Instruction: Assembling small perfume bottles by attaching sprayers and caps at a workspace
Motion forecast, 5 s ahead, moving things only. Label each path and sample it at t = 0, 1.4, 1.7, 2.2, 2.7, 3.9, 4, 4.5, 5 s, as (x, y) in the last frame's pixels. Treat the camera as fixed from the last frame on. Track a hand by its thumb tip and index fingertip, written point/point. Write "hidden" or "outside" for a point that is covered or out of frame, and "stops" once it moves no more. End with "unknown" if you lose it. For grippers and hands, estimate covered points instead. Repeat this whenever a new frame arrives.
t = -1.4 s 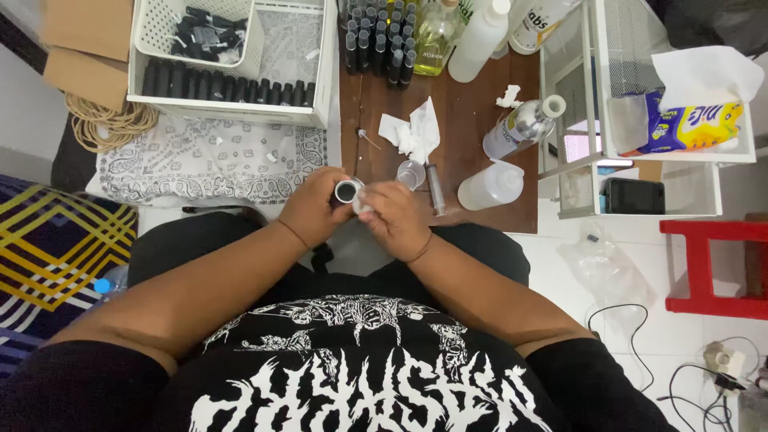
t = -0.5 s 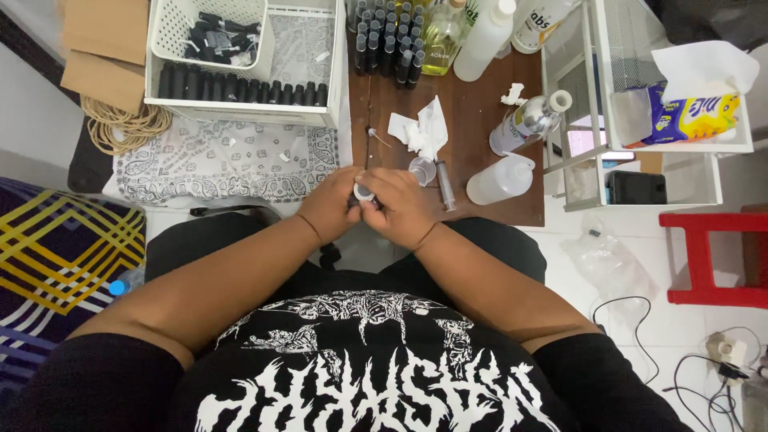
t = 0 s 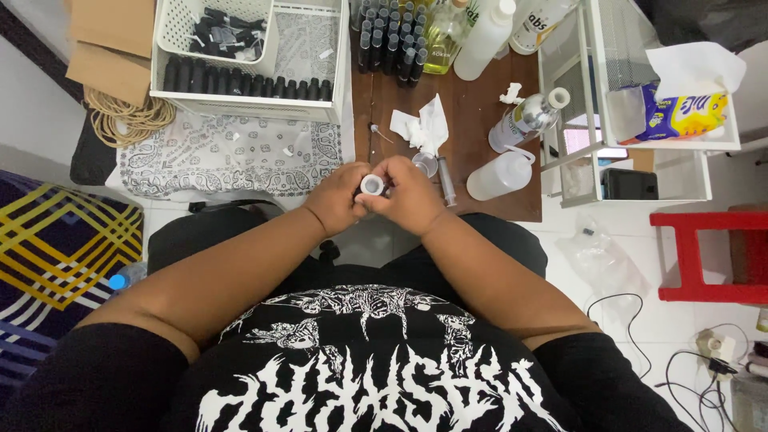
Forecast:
silver aluminium bottle: (364, 192) (363, 192) (363, 192) (362, 192) (362, 192) (366, 203) (367, 204) (371, 215) (372, 213)
white bottle cap: (372, 185) (370, 182) (370, 182) (370, 182) (370, 182) (374, 197) (374, 200) (382, 212) (382, 209)
left hand: (370, 198)/(374, 178) (379, 199)/(372, 173) (379, 201)/(370, 172) (378, 198)/(371, 172) (370, 196)/(369, 171) (371, 210)/(373, 194) (374, 214)/(377, 194) (380, 222)/(387, 196) (380, 227)/(387, 201)
right hand: (362, 199)/(378, 177) (385, 186)/(381, 165) (386, 182)/(383, 153) (374, 192)/(381, 157) (367, 195)/(361, 166) (362, 208)/(380, 191) (362, 210)/(381, 194) (365, 218)/(389, 206) (366, 211)/(390, 201)

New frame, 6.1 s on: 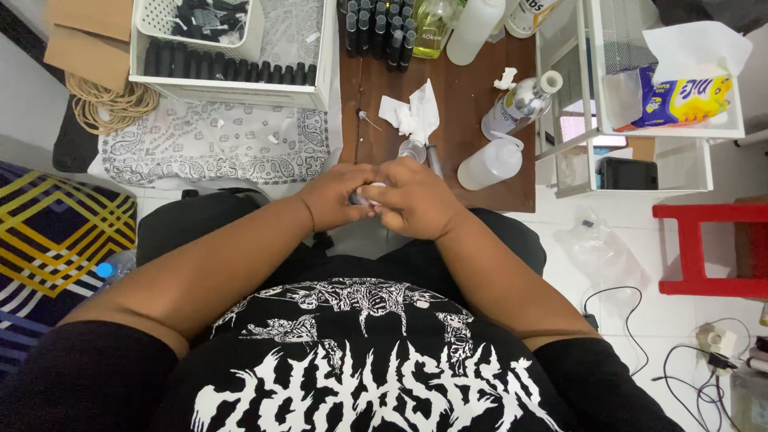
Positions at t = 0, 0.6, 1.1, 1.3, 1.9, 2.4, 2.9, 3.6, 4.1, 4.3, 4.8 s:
silver aluminium bottle: (362, 197) (371, 195) (360, 193) (354, 191) (349, 195) (353, 181) (458, 92) (476, 112) (469, 120) (469, 119) (478, 118)
white bottle cap: (373, 191) (389, 193) (366, 186) (357, 183) (356, 186) (372, 173) (500, 76) (516, 94) (507, 97) stops
left hand: (378, 213)/(382, 186) (382, 212)/(383, 188) (372, 211)/(372, 172) (370, 208)/(365, 172) (353, 223)/(356, 169) (315, 218)/(305, 170) (312, 232)/(304, 170) (318, 230)/(301, 173) stops
right hand: (373, 209)/(361, 192) (373, 207)/(386, 183) (373, 198)/(366, 180) (363, 196)/(358, 178) (354, 195)/(352, 174) (358, 184)/(367, 156) (483, 82)/(505, 54) (505, 101)/(518, 84) (494, 105)/(508, 92) (495, 100)/(511, 88) (535, 108)/(542, 105)

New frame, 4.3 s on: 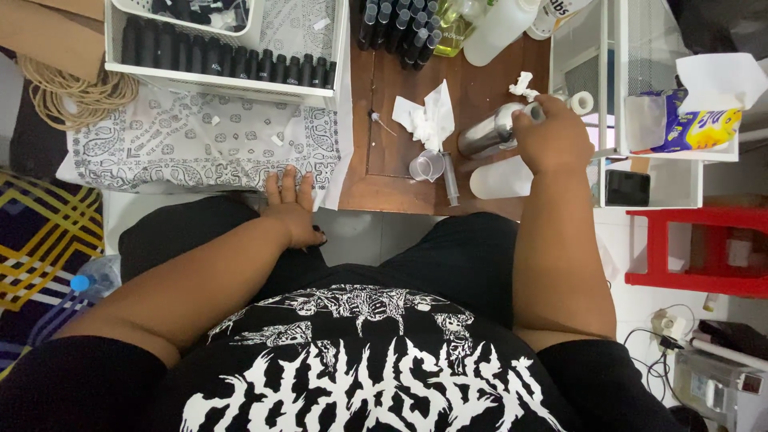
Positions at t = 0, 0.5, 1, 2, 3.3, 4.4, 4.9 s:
white plastic squeeze bottle: (499, 178) (499, 178) (505, 179) (493, 176) (501, 168) (496, 171) (529, 161)
right hand: (521, 115)/(536, 101) (567, 130)/(568, 124) (495, 175)/(539, 143) (466, 201)/(503, 159) (500, 183)/(522, 153) (500, 182)/(512, 152) (537, 175)/(549, 139)

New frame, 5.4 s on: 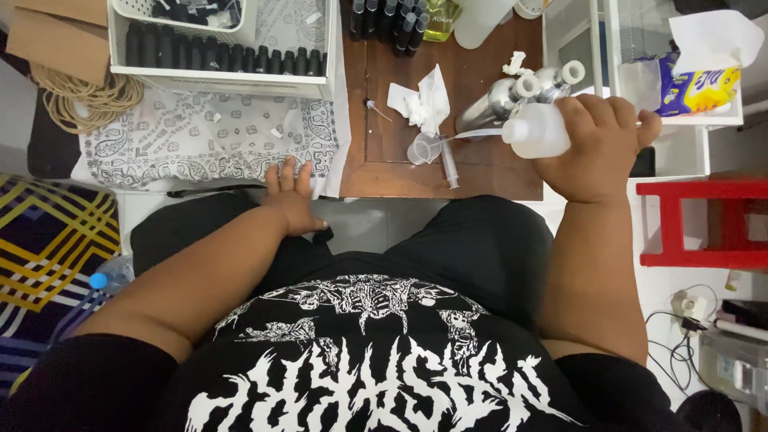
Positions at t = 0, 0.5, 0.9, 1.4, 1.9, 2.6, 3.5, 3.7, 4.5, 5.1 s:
white plastic squeeze bottle: (540, 130) (536, 138) (524, 149) stops
clear plastic measuring cup: (424, 149) (424, 149) (424, 149) (424, 149) (424, 149) (421, 153) (528, 85) (525, 83) (398, 167) (394, 167)
left hand: (326, 226)/(305, 163) (324, 224)/(301, 165) (322, 221)/(298, 165) (320, 217)/(296, 161) (318, 217)/(298, 163) (306, 214)/(303, 169) (307, 212)/(306, 172) (307, 213)/(306, 172) (310, 203)/(300, 177) (359, 193)/(350, 157)
right hand: (529, 137)/(559, 105) (533, 157)/(545, 139) (515, 164)/(538, 138) (490, 190)/(499, 185) (446, 171)/(433, 150) (426, 171)/(430, 138) (532, 78)/(565, 44) (541, 99)/(562, 39) (392, 188)/(404, 153) (439, 164)/(454, 148)

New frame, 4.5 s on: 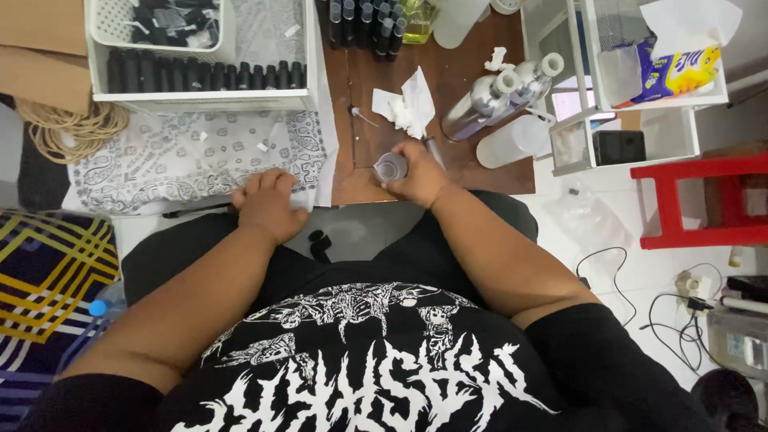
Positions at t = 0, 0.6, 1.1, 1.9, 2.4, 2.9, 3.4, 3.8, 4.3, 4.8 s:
clear plastic measuring cup: (390, 168) (385, 169) (385, 169) (387, 182) (390, 189) (393, 191) (388, 188) stops
plastic syringe: (434, 152) (440, 151) (454, 150) (474, 193) (444, 193) (429, 184) (425, 185) (431, 182) stops
left hand: (305, 210)/(293, 186) (353, 197)/(342, 162) (382, 199)/(369, 149) (390, 200)/(385, 164) (392, 210)/(392, 173) (389, 211)/(392, 175) (389, 208)/(388, 172) (390, 207)/(386, 172) (385, 205)/(386, 169) (383, 202)/(383, 170)
right hand: (386, 190)/(395, 154) (431, 162)/(445, 145) (457, 166)/(464, 159) (472, 196)/(482, 181) (435, 197)/(443, 181) (418, 193)/(430, 173) (422, 194)/(429, 176) (425, 191)/(433, 175) (427, 187)/(432, 173) (426, 194)/(432, 176)

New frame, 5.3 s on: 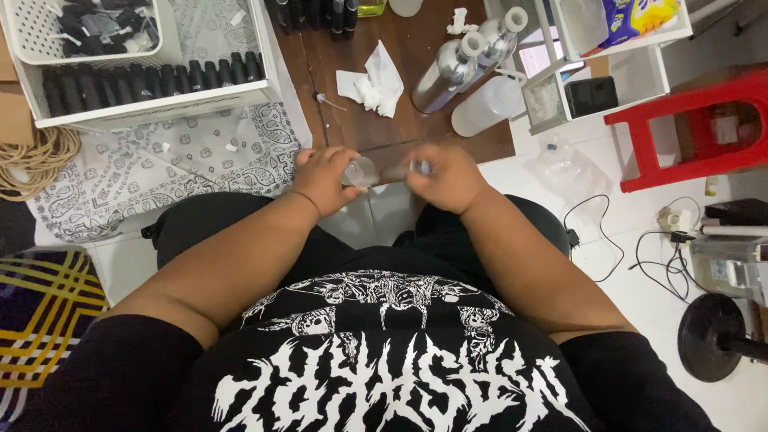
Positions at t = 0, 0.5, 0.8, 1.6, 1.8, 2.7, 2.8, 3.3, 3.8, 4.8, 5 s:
clear plastic measuring cup: (359, 173) (358, 173) (357, 172) (356, 169) (356, 170) (357, 174) (357, 175) (358, 174) (356, 171) (342, 162) (334, 158)
plastic syringe: (407, 169) (407, 168) (404, 176) (409, 164) (402, 176) (405, 163) (399, 183) (400, 183) (409, 175) (414, 162) (407, 159)
left hand: (362, 190)/(357, 157) (360, 190)/(356, 157) (360, 191)/(356, 159) (359, 187)/(353, 154) (361, 186)/(354, 155) (359, 192)/(358, 157) (359, 193)/(361, 159) (361, 191)/(359, 158) (359, 191)/(355, 156) (354, 179)/(334, 148) (344, 176)/(325, 146)
right hand: (401, 173)/(403, 163) (404, 173)/(410, 157) (402, 187)/(403, 170) (412, 173)/(409, 159) (401, 185)/(401, 166) (406, 169)/(406, 154) (401, 198)/(397, 178) (400, 195)/(396, 175) (410, 185)/(410, 168) (423, 166)/(422, 151) (419, 163)/(415, 149)

